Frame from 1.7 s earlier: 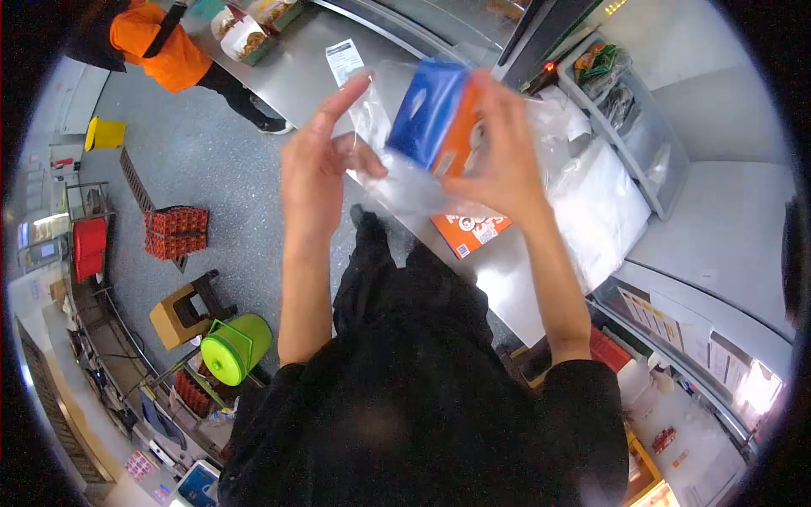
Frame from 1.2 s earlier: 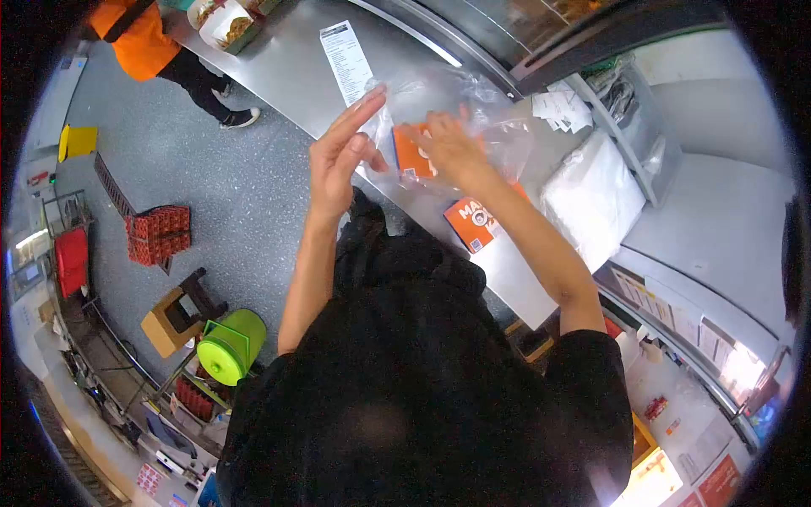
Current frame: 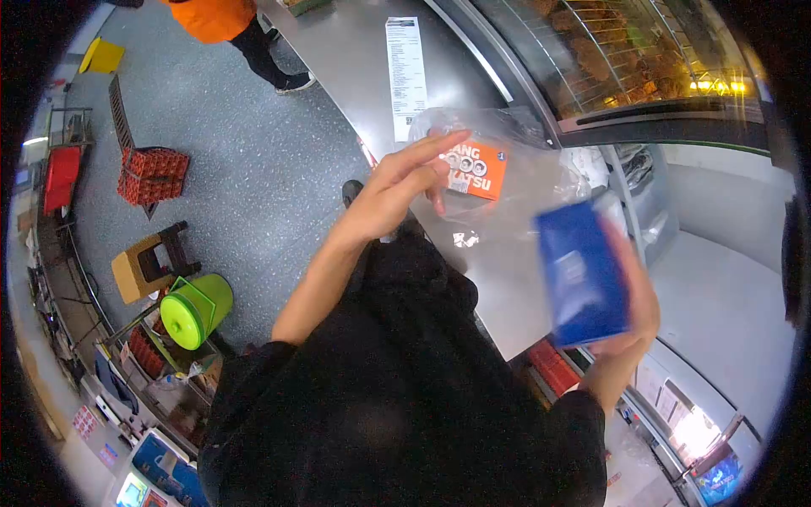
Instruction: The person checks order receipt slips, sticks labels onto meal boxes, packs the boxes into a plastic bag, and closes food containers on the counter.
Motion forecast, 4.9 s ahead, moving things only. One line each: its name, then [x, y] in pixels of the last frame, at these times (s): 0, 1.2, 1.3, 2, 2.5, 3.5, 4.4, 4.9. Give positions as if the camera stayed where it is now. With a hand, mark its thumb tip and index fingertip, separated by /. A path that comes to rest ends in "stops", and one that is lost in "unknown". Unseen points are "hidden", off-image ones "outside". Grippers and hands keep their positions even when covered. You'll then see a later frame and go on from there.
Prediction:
orange and blue meal box: [583, 275] [525, 174] stops
clear plastic carrier bag: [479, 171] [531, 182] [532, 184] [531, 187] [531, 188] [522, 183] [485, 176] [509, 180]
small thin clear plastic glove: hidden [676, 241] [665, 233] [693, 252] [655, 242] hidden hidden hidden
left hand: [442, 172]/[463, 139] [537, 138]/[528, 106] [532, 158]/[518, 112] [530, 169]/[514, 123] [517, 180]/[501, 131] [539, 241]/[548, 186] [512, 217]/[514, 160] [499, 196]/[500, 145]
right hand: [589, 307]/[599, 221] [652, 230]/[652, 228] [660, 236]/[660, 238] [703, 262]/[704, 253] [662, 237]/[666, 243] [441, 167]/[441, 150] [463, 180]/[457, 165] [487, 198]/[478, 182]

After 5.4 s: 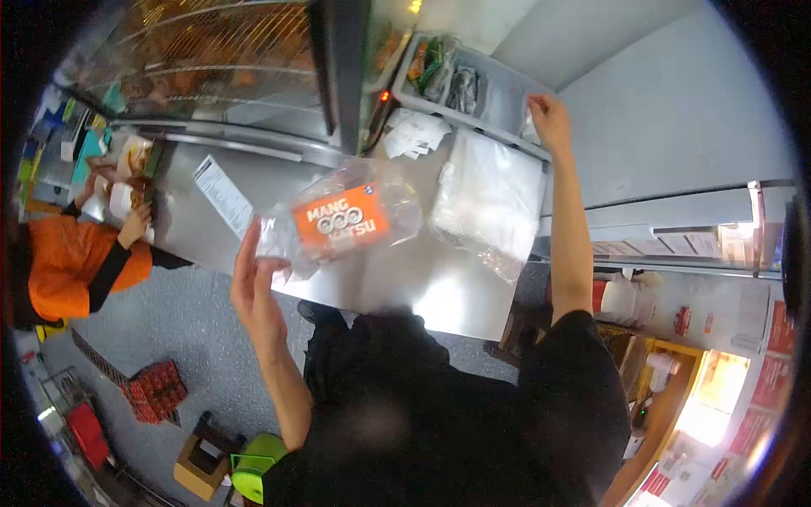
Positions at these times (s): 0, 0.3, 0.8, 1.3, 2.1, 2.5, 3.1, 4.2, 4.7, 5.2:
clear plastic carrier bag: [342, 218] [351, 205] [346, 187] [337, 179] [344, 183] [344, 183] [344, 183] [331, 194] stops
small thin clear plastic glove: hidden [531, 119] [533, 118] [532, 118] [563, 93] [572, 102] [542, 123] [594, 84] [580, 137] hidden
left hand: [269, 260]/[253, 225] [356, 245]/[335, 208] [340, 185]/[333, 186] [320, 197]/[278, 143] [242, 252]/[230, 238] [293, 228]/[287, 212] [286, 191]/[240, 169] [259, 214]/[259, 218] [253, 217]/[258, 217] [278, 199]/[278, 195]
right hand: [530, 102]/[528, 96] [541, 121]/[543, 122] [538, 113]/[543, 117] [536, 117]/[539, 120] [573, 100]/[574, 106] [579, 108]/[580, 113] [560, 145]/[561, 135] [630, 110]/[624, 103] [592, 147]/[590, 139] [283, 202]/[270, 185]

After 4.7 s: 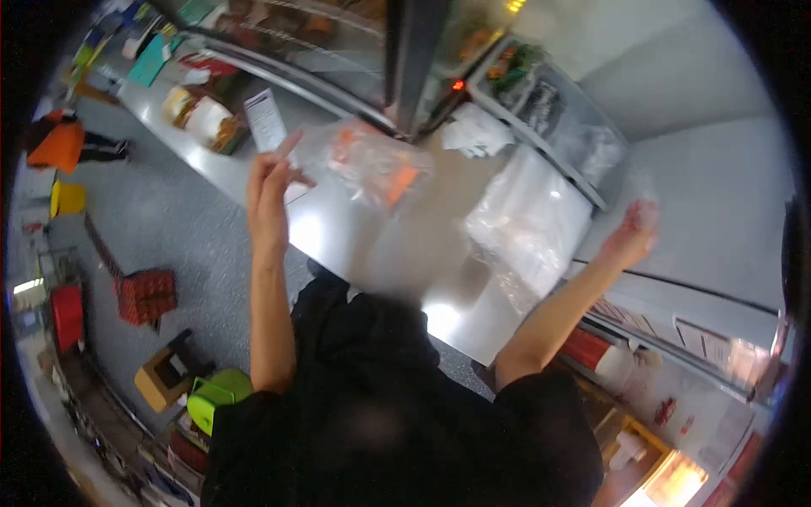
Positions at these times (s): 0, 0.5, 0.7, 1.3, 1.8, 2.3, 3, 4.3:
long receipt with QR code: [270, 133] [270, 133] [270, 133] [270, 133] [287, 128] [297, 146] [297, 146] [318, 166]
white order slip: hidden hidden hidden [196, 75] [196, 75] [196, 75] [240, 174] [265, 158]
open box of rice and fried chicken: [214, 124] [214, 124] [214, 124] [200, 119] [210, 119] [213, 145] stops
left hand: [281, 164]/[286, 167] [311, 155]/[312, 150] [304, 159]/[300, 151] [185, 152]/[188, 143] [194, 137]/[195, 135] [169, 122]/[171, 120] [235, 179]/[237, 153] [257, 180]/[260, 156]
right hand: [648, 211]/[649, 202] [323, 158]/[316, 137] [310, 156]/[302, 135] [285, 126]/[289, 112] [263, 164]/[276, 148] [207, 75]/[211, 78] [242, 198]/[245, 192] [296, 216]/[305, 201]

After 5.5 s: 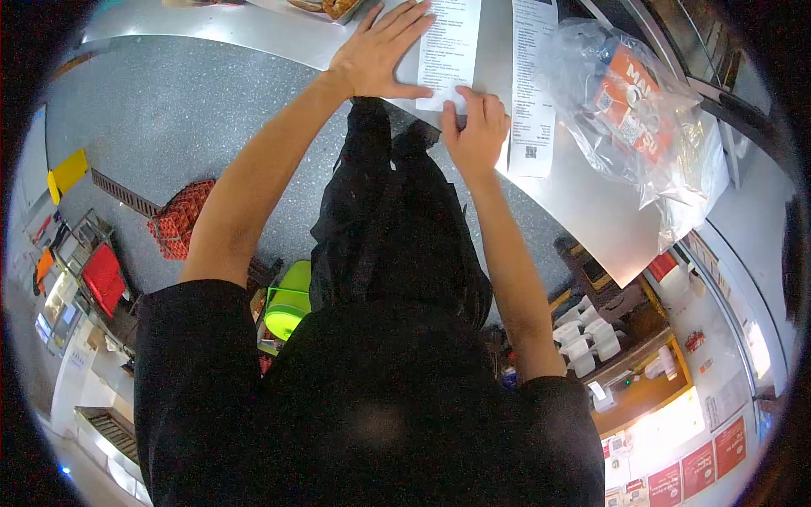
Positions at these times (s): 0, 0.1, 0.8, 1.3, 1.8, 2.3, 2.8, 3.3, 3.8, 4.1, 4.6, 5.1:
brown sauce packet: [308, 4] [308, 4] [308, 4] [308, 4] [308, 4] [308, 4] [308, 4] [308, 4] outside outside [301, 3] [304, 5]
right hand: [450, 105]/[460, 91] [450, 105]/[460, 91] [450, 106]/[460, 92] [449, 105]/[459, 90] [449, 107]/[460, 92] [450, 106]/[461, 91] [447, 105]/[458, 91] [435, 85]/[446, 72] outside outside outside [432, 127]/[438, 117]

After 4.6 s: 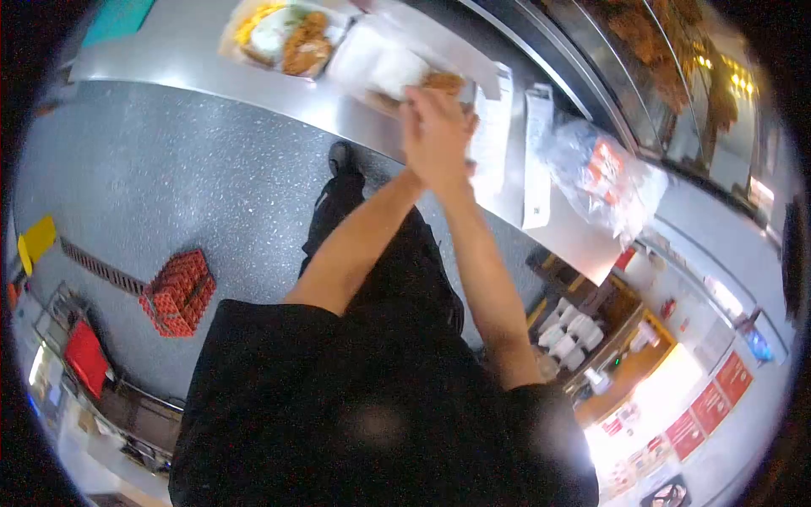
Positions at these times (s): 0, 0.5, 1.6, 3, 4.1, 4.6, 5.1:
left hand: [480, 161]/[472, 117] [481, 179]/[483, 119] [481, 176]/[495, 128] [474, 153]/[486, 120] stops
right hand: [412, 109]/[415, 96] [494, 211]/[496, 203] [500, 195]/[506, 185] stops

